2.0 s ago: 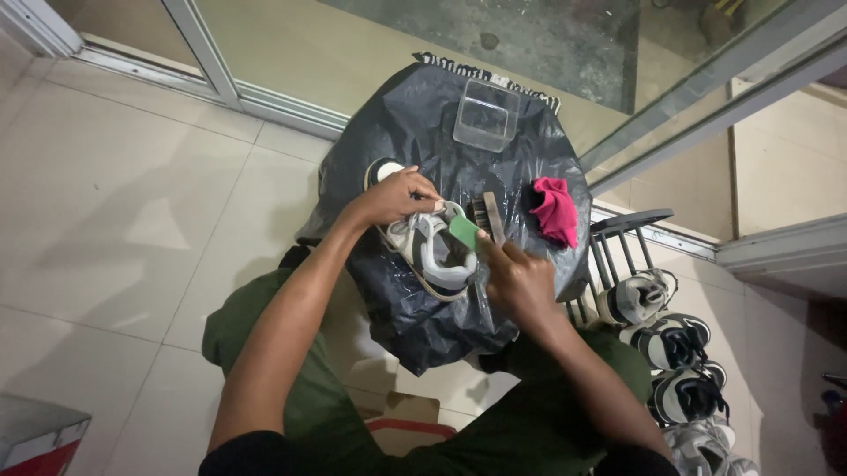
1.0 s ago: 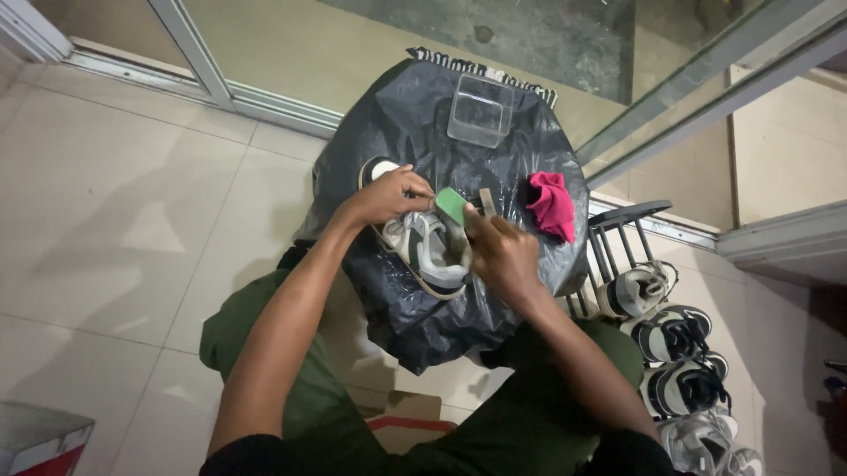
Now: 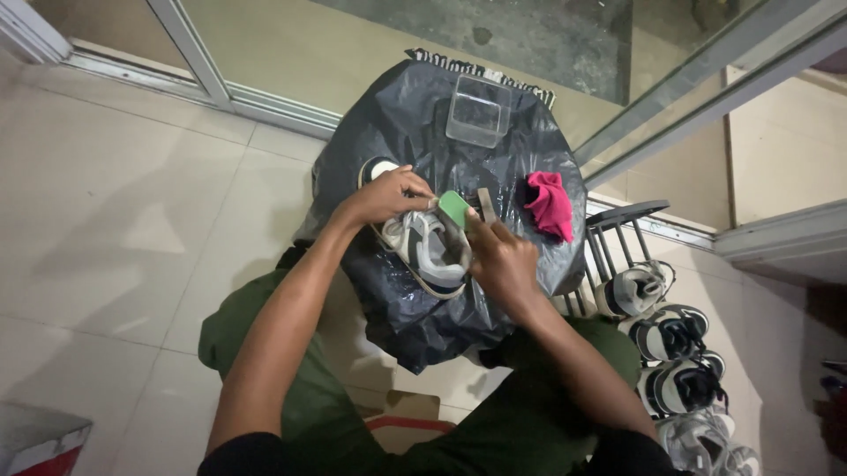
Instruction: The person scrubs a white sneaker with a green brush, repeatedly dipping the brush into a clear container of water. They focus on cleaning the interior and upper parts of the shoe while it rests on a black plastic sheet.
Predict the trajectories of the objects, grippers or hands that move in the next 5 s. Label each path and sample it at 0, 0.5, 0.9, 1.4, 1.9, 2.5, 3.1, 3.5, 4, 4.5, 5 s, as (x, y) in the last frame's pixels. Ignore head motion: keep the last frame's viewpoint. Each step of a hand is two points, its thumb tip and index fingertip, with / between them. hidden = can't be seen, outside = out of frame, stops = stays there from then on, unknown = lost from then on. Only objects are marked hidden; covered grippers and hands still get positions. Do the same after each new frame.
green scrub brush: (455, 209) (458, 213) (444, 194) (469, 234) (444, 195) (465, 222) (453, 204) (471, 231) (447, 193) (472, 237) (449, 197)
right hand: (473, 242)/(463, 217) (475, 245)/(466, 220) (460, 225)/(453, 200) (490, 263)/(477, 239) (464, 230)/(453, 199) (487, 252)/(476, 232) (470, 233)/(461, 212) (492, 263)/(479, 238) (464, 225)/(455, 200) (491, 263)/(481, 243) (467, 227)/(455, 204)

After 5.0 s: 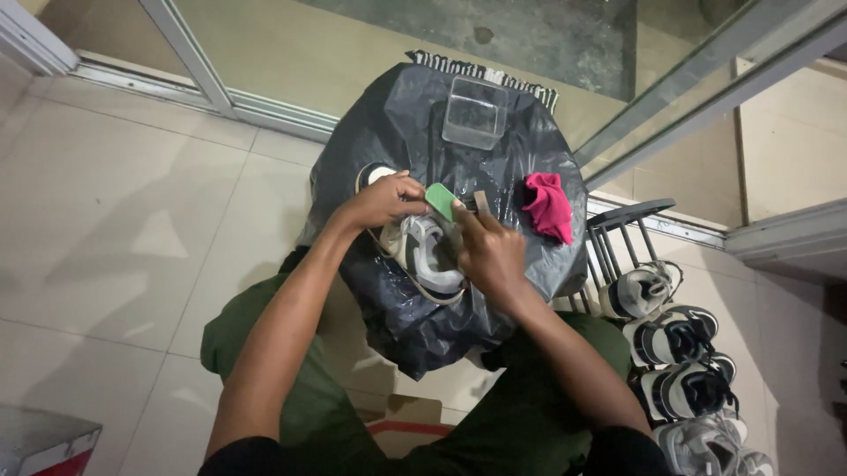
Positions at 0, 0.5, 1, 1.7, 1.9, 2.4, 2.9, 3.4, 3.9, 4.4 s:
green scrub brush: (442, 201) (468, 242) (442, 199) (465, 233) (454, 215) (452, 211) (460, 218) (454, 202) (469, 218) (452, 200)
right hand: (461, 231)/(449, 209) (488, 272)/(478, 249) (457, 227)/(450, 207) (486, 260)/(473, 244) (469, 241)/(462, 224) (465, 243)/(459, 223) (474, 243)/(468, 227) (472, 231)/(460, 210) (476, 254)/(470, 225) (467, 233)/(458, 210)

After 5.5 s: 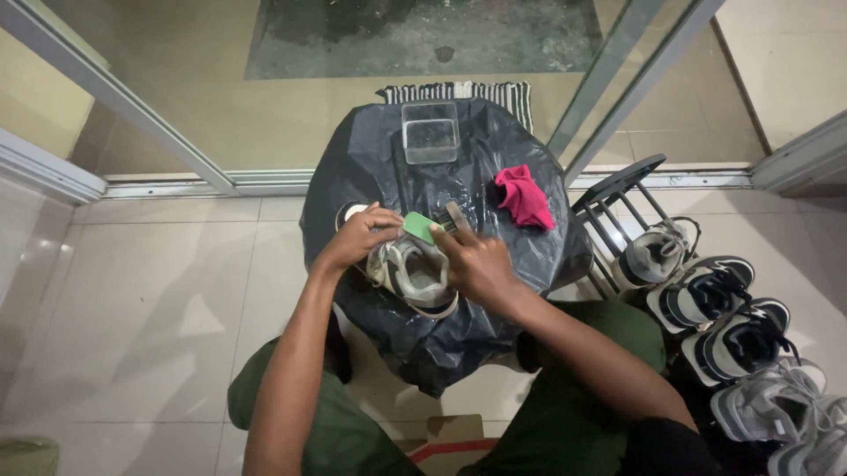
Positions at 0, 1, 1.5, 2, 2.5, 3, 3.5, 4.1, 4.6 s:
green scrub brush: (421, 229) (417, 226) (428, 240) (416, 229) (424, 233) (423, 232) (424, 229) (437, 241) (415, 227)
right hand: (445, 254)/(425, 234) (441, 252)/(424, 233) (446, 265)/(431, 247) (439, 252)/(422, 233) (444, 259)/(430, 239) (444, 265)/(427, 235) (448, 252)/(431, 232) (464, 271)/(446, 249) (440, 257)/(424, 232)

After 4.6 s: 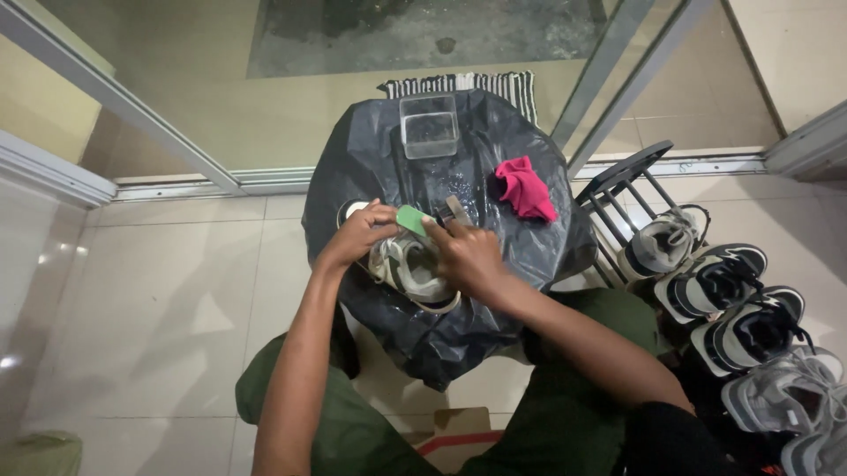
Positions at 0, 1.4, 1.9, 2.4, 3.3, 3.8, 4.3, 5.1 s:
right hand: (438, 250)/(422, 225) (443, 262)/(426, 238) (442, 250)/(421, 229) (446, 262)/(425, 235) (446, 252)/(423, 228) (453, 264)/(427, 232) (440, 252)/(420, 226) (431, 236)/(416, 219)

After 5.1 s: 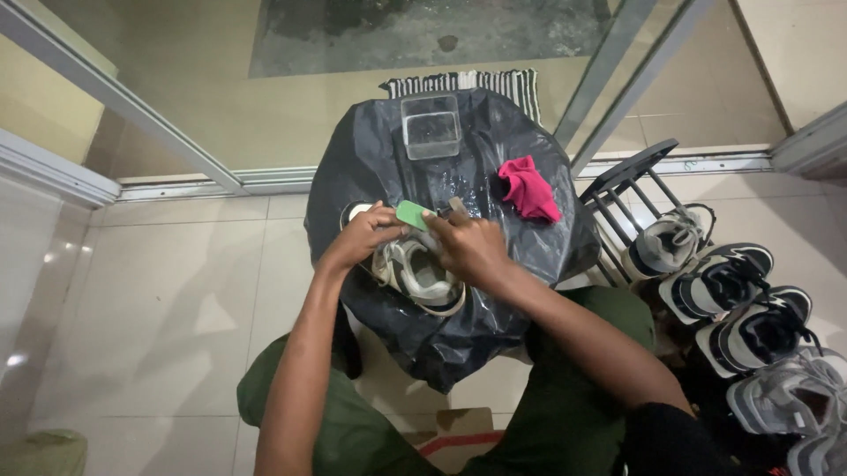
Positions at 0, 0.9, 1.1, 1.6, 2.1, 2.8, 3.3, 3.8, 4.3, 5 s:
green scrub brush: (413, 216) (425, 220) (414, 215) (443, 235) (412, 217) (430, 228) (417, 230) (423, 236) (421, 230) (415, 225)
right hand: (436, 239)/(421, 222) (452, 244)/(435, 228) (435, 235)/(428, 226) (460, 258)/(452, 248) (427, 228)/(423, 217) (445, 240)/(443, 229) (446, 251)/(426, 235) (458, 263)/(433, 237) (457, 259)/(431, 232) (446, 259)/(423, 226)

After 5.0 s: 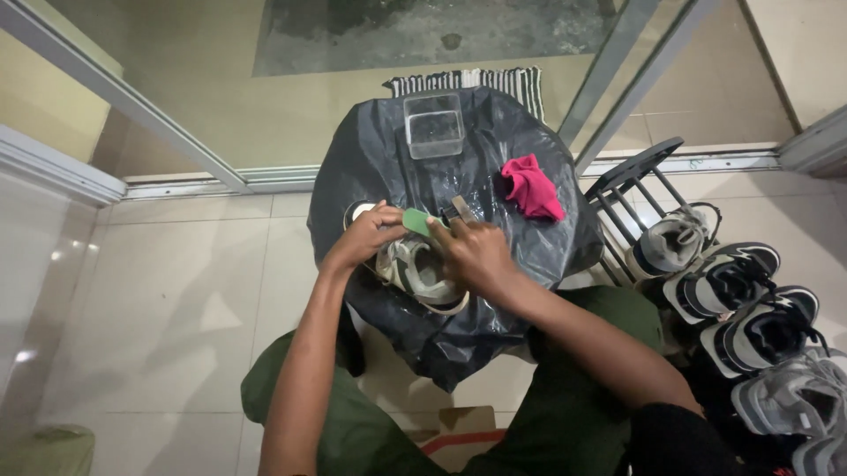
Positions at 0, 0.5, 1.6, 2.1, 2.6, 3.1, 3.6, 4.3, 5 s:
green scrub brush: (420, 223) (442, 243) (449, 246) (415, 218) (444, 243) (416, 223) (443, 245) (421, 236) (433, 258)
right hand: (450, 257)/(427, 224) (478, 279)/(446, 244) (484, 281)/(456, 249) (446, 251)/(425, 222) (479, 271)/(452, 251) (443, 249)/(426, 228) (479, 271)/(454, 253) (454, 254)/(433, 240) (464, 266)/(447, 261)

